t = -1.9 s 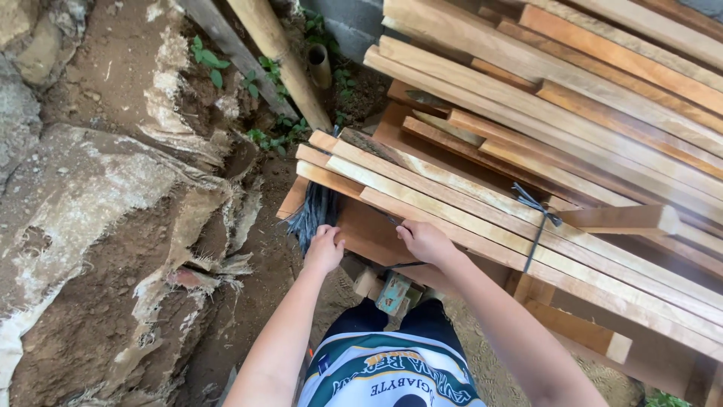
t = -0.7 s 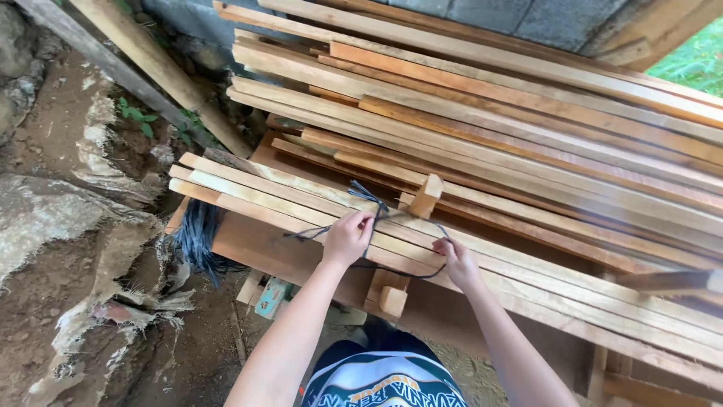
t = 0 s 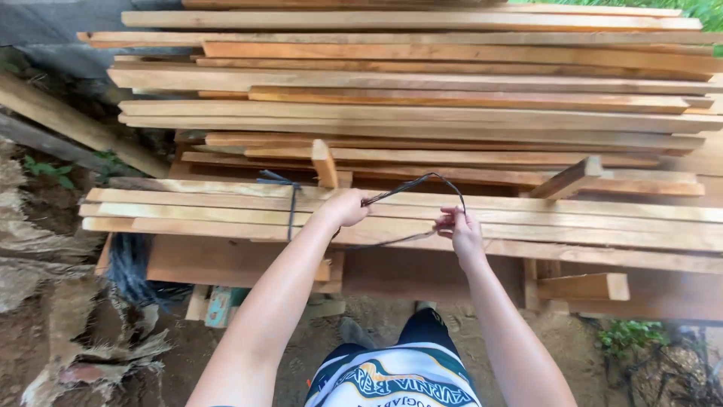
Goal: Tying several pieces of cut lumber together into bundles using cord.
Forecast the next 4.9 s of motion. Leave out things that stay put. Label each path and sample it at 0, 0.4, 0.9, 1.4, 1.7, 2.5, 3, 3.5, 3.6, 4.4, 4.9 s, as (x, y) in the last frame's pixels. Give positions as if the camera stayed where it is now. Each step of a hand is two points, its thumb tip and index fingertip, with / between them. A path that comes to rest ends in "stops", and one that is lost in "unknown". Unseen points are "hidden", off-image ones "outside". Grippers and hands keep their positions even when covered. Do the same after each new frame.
black plastic tying cord: (443, 181) (477, 218) (481, 209) (521, 214) (502, 262) (496, 239) (492, 242) (494, 244) (498, 246) (529, 231) (506, 256)
left hand: (372, 208)/(370, 209) (470, 221)/(471, 223) (472, 211)/(469, 200) (468, 277)/(466, 265) (458, 266)/(452, 217) (482, 228)/(454, 213) (488, 220)/(458, 213) (490, 228)/(480, 196) (479, 259)/(478, 204) (470, 259)/(480, 210) (470, 262)/(478, 210)
right hand: (462, 208)/(443, 210) (472, 229)/(486, 201) (488, 215)/(476, 216) (522, 204)/(508, 207) (491, 266)/(481, 282) (492, 240)/(471, 250) (489, 237)/(470, 247) (489, 240)/(472, 249) (496, 233)/(482, 252) (537, 219)/(513, 242) (495, 275)/(493, 270)

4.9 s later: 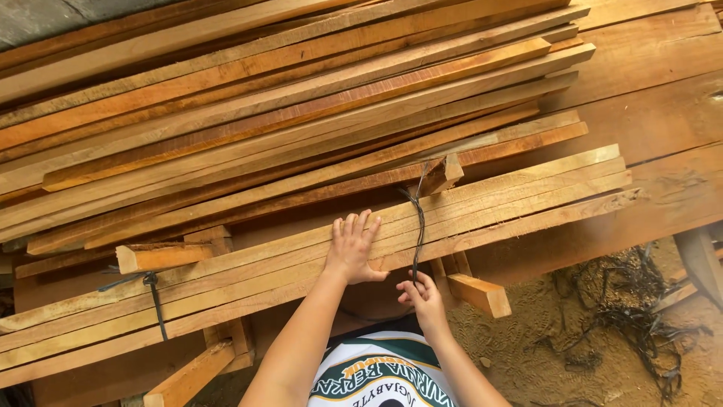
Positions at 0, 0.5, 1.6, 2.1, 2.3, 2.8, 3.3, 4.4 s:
black plastic tying cord: (417, 258) (422, 235) (413, 307) (394, 320) (396, 315) (395, 302) (385, 293) (382, 159)
left hand: (384, 274)/(376, 216) (385, 280)/(377, 221) (385, 206)/(370, 213) (394, 209)/(376, 222) (393, 209)/(384, 217) (399, 207)/(395, 200) (381, 185)/(365, 183) (387, 162)/(392, 179)
right hand: (408, 285)/(409, 274) (422, 237)/(414, 229) (416, 245)/(420, 249) (415, 245)/(415, 251) (417, 250)/(414, 255) (403, 260)/(396, 264) (400, 270)/(391, 272) (402, 281)/(402, 286)

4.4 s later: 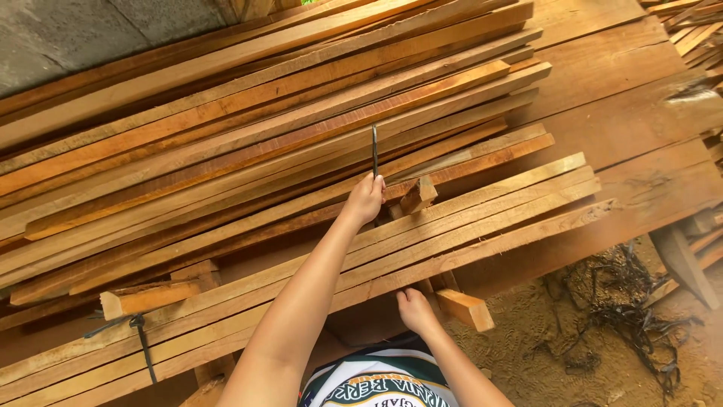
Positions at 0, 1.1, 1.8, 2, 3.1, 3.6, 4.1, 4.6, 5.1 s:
black plastic tying cord: (375, 175) (389, 220) (363, 216) (365, 219) (355, 227) (353, 222) (351, 226) (352, 216) (340, 220)
left hand: (379, 178)/(385, 194) (384, 195)/(396, 208) (354, 198)/(360, 207) (356, 199)/(366, 207) (341, 196)/(346, 205) (342, 199)/(349, 206) (336, 191)/(342, 208) (353, 209)/(359, 226) (341, 221)/(344, 240)
right hand: (399, 296)/(400, 302) (386, 176)/(399, 184) (367, 74)/(386, 88) (357, 39)/(377, 57) (350, 198)/(352, 195) (401, 155)/(397, 158) (395, 159)/(395, 161) (361, 176)/(353, 180) (400, 151)/(389, 153)

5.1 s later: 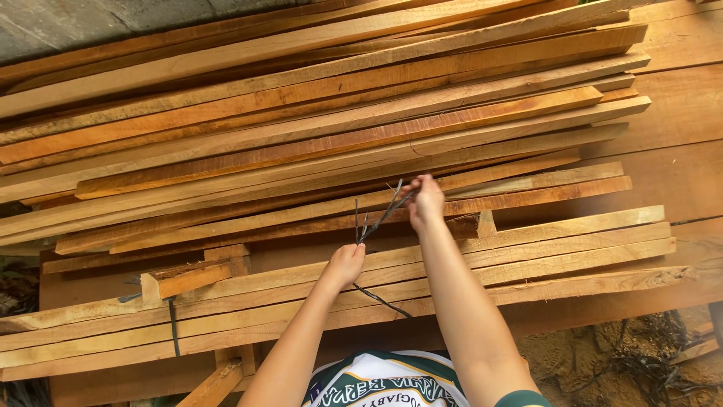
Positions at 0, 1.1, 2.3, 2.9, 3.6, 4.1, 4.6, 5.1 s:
black plastic tying cord: (361, 242) (389, 233) (432, 258) (367, 285) (403, 260) (398, 264) (413, 263) (430, 267)
left hand: (363, 247)/(363, 264) (395, 214)/(400, 233) (390, 243)/(396, 256) (380, 206)/(386, 220) (350, 235)/(345, 241) (361, 268)/(347, 271) (399, 233)/(407, 237) (404, 200)/(409, 217)
right hand: (433, 176)/(421, 176) (370, 259)/(375, 250) (432, 280)/(423, 283) (403, 328)/(404, 325) (417, 296)/(410, 300) (415, 304)/(408, 307) (425, 306)/(414, 308) (426, 297)/(415, 301)

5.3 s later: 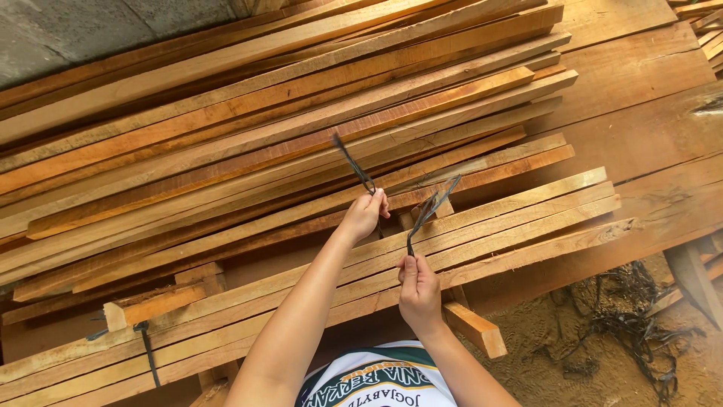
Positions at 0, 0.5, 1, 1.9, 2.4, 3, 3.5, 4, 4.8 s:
black plastic tying cord: (409, 242) (390, 228) (383, 234) (380, 223) (385, 234) (396, 243) (390, 236) (390, 230) (383, 241)
left hand: (379, 191)/(387, 209) (394, 206)/(393, 217) (374, 204)/(386, 217) (375, 218)/(382, 230) (381, 218)/(388, 233) (378, 219)/(390, 228) (381, 212)/(387, 228) (384, 217)/(388, 234) (379, 240)/(379, 245)
right hand: (409, 258)/(394, 270) (373, 167)/(370, 184) (391, 252)/(387, 248) (384, 203)/(376, 206) (391, 234)/(396, 227) (403, 270)/(393, 272) (392, 242)/(383, 244) (388, 214)/(381, 216) (392, 249)/(383, 247)

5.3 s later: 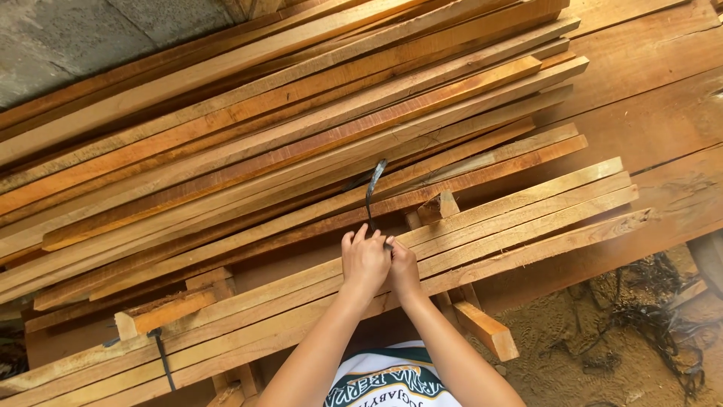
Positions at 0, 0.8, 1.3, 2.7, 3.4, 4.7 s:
left hand: (391, 239)/(385, 240) (381, 228)/(384, 244) (375, 225)/(382, 231) (381, 243)/(382, 240) (386, 243)/(383, 244) (375, 226)/(380, 236)
right hand: (382, 246)/(376, 246) (381, 237)/(379, 254) (391, 234)/(382, 240) (392, 253)/(380, 236) (392, 261)/(384, 261) (384, 238)/(379, 247)

